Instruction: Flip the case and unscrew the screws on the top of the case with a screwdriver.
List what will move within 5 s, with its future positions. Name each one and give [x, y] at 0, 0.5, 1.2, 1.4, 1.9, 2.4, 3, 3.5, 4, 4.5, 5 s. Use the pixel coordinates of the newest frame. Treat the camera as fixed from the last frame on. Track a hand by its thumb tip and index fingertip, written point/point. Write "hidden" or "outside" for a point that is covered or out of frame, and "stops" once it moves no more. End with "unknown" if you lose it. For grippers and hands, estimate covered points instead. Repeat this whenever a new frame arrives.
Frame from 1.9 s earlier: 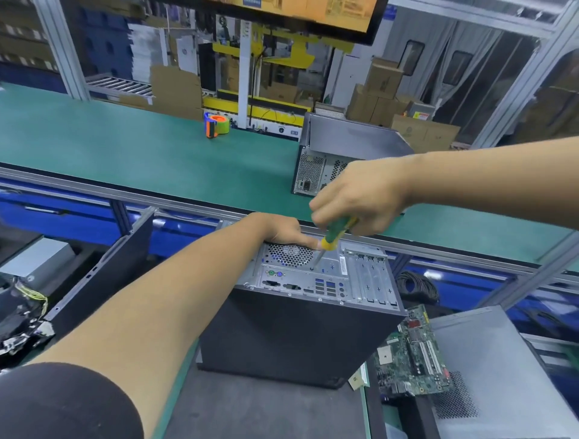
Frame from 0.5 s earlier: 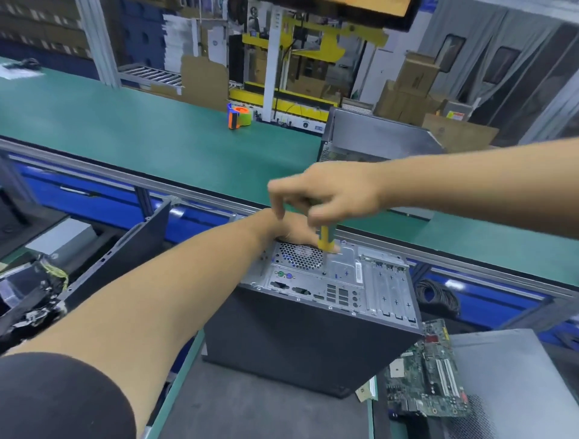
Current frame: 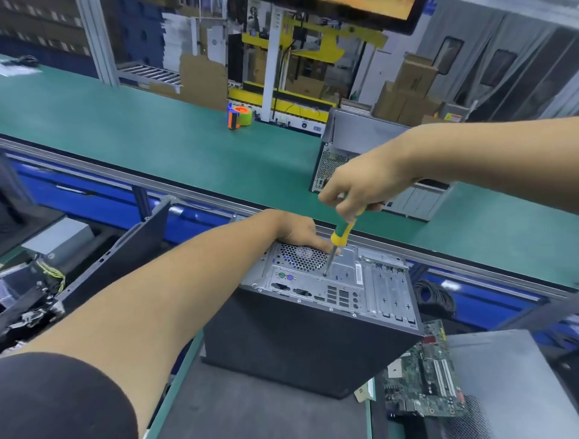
green and yellow screwdriver: [340, 236] [331, 242] [341, 238] [346, 238] [335, 234] [331, 231] [326, 233] [340, 232] [344, 231] [345, 231] [336, 230]
left hand: [341, 252]/[304, 249] [328, 244]/[314, 231] [337, 249]/[301, 252] [339, 252]/[320, 243] [341, 250]/[313, 250] [342, 248]/[322, 237] [339, 250]/[327, 231] [337, 251]/[312, 251] [346, 251]/[313, 250] [341, 250]/[306, 246] [340, 252]/[316, 250]
right hand: [344, 215]/[354, 208] [332, 213]/[328, 220] [338, 216]/[355, 210] [351, 230]/[352, 224] [317, 213]/[341, 200] [320, 214]/[312, 211] [317, 210]/[325, 204] [330, 213]/[345, 208] [339, 206]/[338, 206] [340, 207]/[350, 204] [337, 224]/[334, 218]

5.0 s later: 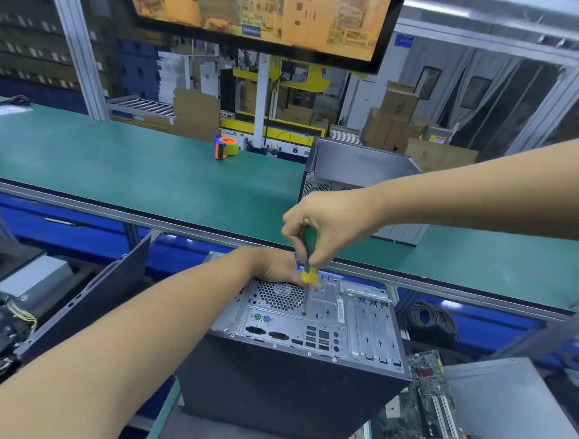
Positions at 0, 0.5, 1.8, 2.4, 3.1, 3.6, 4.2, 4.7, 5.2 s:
green and yellow screwdriver: [309, 269] [313, 295] [320, 270] [322, 280] [324, 276] [326, 265] [315, 264] [315, 259] [321, 257]
left hand: [321, 286]/[298, 283] [309, 285]/[301, 284] [322, 283]/[295, 280] [321, 286]/[294, 281] [317, 283]/[287, 282] [322, 281]/[286, 276] [322, 286]/[294, 287] [322, 285]/[297, 286] [321, 284]/[288, 286]
right hand: [310, 262]/[307, 256] [326, 276]/[314, 277] [314, 240]/[320, 241] [334, 273]/[325, 268] [338, 252]/[323, 267] [320, 229]/[323, 229] [314, 243]/[316, 240] [313, 236]/[311, 229] [320, 231]/[321, 224]

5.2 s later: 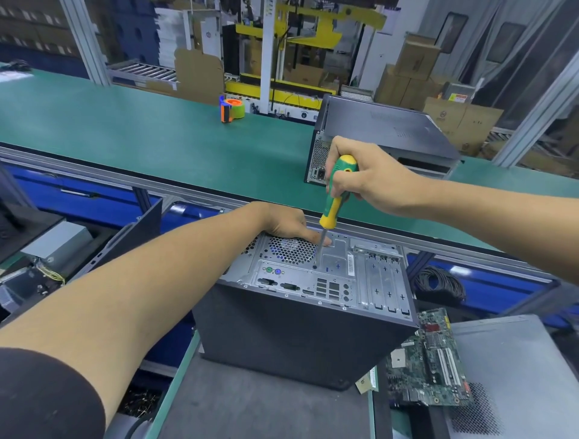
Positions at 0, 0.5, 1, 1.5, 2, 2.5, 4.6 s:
green and yellow screwdriver: [331, 210] [344, 217] [338, 238] [315, 256] [307, 253] [305, 261] [269, 420]
left hand: [331, 241]/[298, 245] [332, 242]/[301, 236] [327, 246]/[305, 245] [308, 238]/[291, 237] [302, 242]/[295, 242] [304, 236]/[292, 239] unknown
right hand: [330, 183]/[331, 176] [337, 195]/[335, 182] [313, 249]/[315, 236] [310, 266]/[317, 253] [307, 264]/[313, 256] [308, 267]/[312, 256] [248, 429]/[249, 423]

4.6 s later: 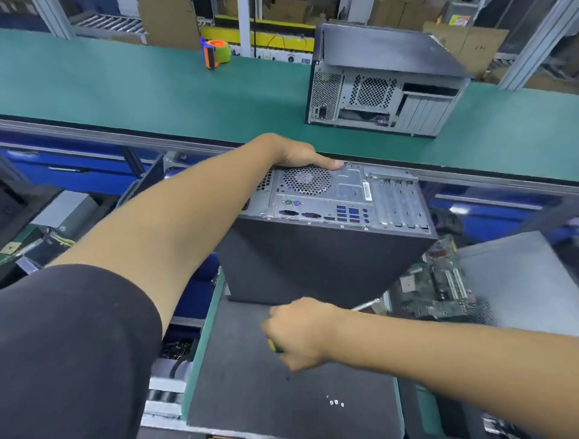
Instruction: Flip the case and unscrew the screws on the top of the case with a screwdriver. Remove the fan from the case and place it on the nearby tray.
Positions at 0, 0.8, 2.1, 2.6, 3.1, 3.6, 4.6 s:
black computer case with open side: [321, 240] [321, 240] [319, 231] [316, 285] [315, 271] [309, 264] [309, 264]
green and yellow screwdriver: [303, 332] [310, 355] hidden [324, 363] [346, 374] [350, 369] [345, 285]
right hand: [287, 341]/[286, 337] [290, 361]/[289, 353] unknown

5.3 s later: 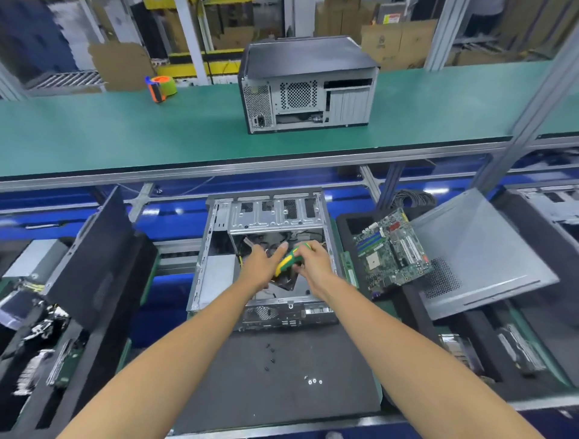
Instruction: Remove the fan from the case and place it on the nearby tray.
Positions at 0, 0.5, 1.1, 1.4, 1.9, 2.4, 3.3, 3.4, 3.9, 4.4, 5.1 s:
green and yellow screwdriver: [285, 263] [294, 240] [319, 227] [314, 239] [285, 252] [278, 276] [277, 287] [277, 285] [278, 288] stops
black cooling fan: [283, 272] [302, 251] [359, 245] [397, 288] [391, 318] [393, 331] [391, 335] [392, 339] [388, 344] [394, 361] [382, 321]
left hand: [286, 242]/[268, 258] [308, 238]/[290, 233] [327, 230]/[322, 230] [321, 242]/[314, 236] [292, 254]/[284, 251] [279, 289]/[273, 275] [280, 295]/[272, 280] [280, 294]/[272, 280] [282, 299]/[273, 284] stops
right hand: [296, 254]/[295, 251] [307, 248]/[311, 228] [372, 253]/[371, 231] [409, 295]/[407, 277] [401, 313]/[402, 301] [383, 295]/[389, 285] [375, 311]/[382, 304] [373, 325]/[385, 309] [396, 359]/[377, 313] [396, 373]/[381, 330] [380, 329]/[372, 296]

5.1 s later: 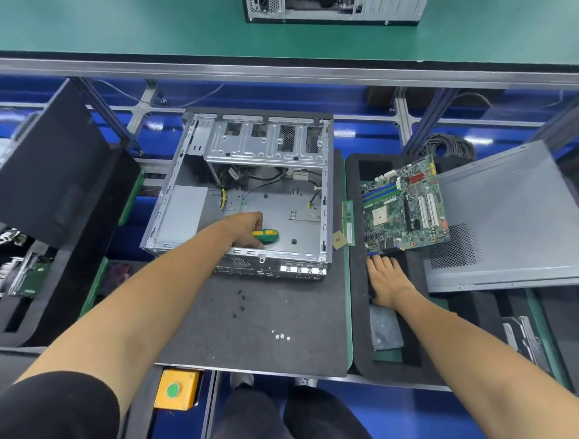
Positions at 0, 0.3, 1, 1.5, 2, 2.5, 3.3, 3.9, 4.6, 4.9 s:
green and yellow screwdriver: [261, 235] [262, 236] [262, 236] [263, 235] [262, 222] [263, 226] [263, 229] [264, 226] [278, 188] [347, 210]
small clear plastic box: [385, 328] [385, 328] hidden hidden [388, 349] [386, 348] [383, 348] [377, 352] [381, 316] [389, 298]
left hand: [262, 249]/[256, 230] [263, 250]/[257, 231] [262, 248]/[257, 231] [261, 247]/[257, 231] [265, 233]/[255, 223] [265, 237]/[257, 227] [265, 240]/[257, 229] [267, 237]/[258, 226] [288, 196]/[273, 191] [358, 219]/[349, 223]
right hand: [369, 294]/[369, 258] [371, 296]/[378, 269] [368, 335]/[371, 303] [367, 334]/[377, 308] [387, 321]/[373, 299] [373, 327]/[368, 303] [369, 321]/[364, 297] [370, 331]/[373, 306] [375, 297]/[386, 282] [381, 269]/[395, 255]

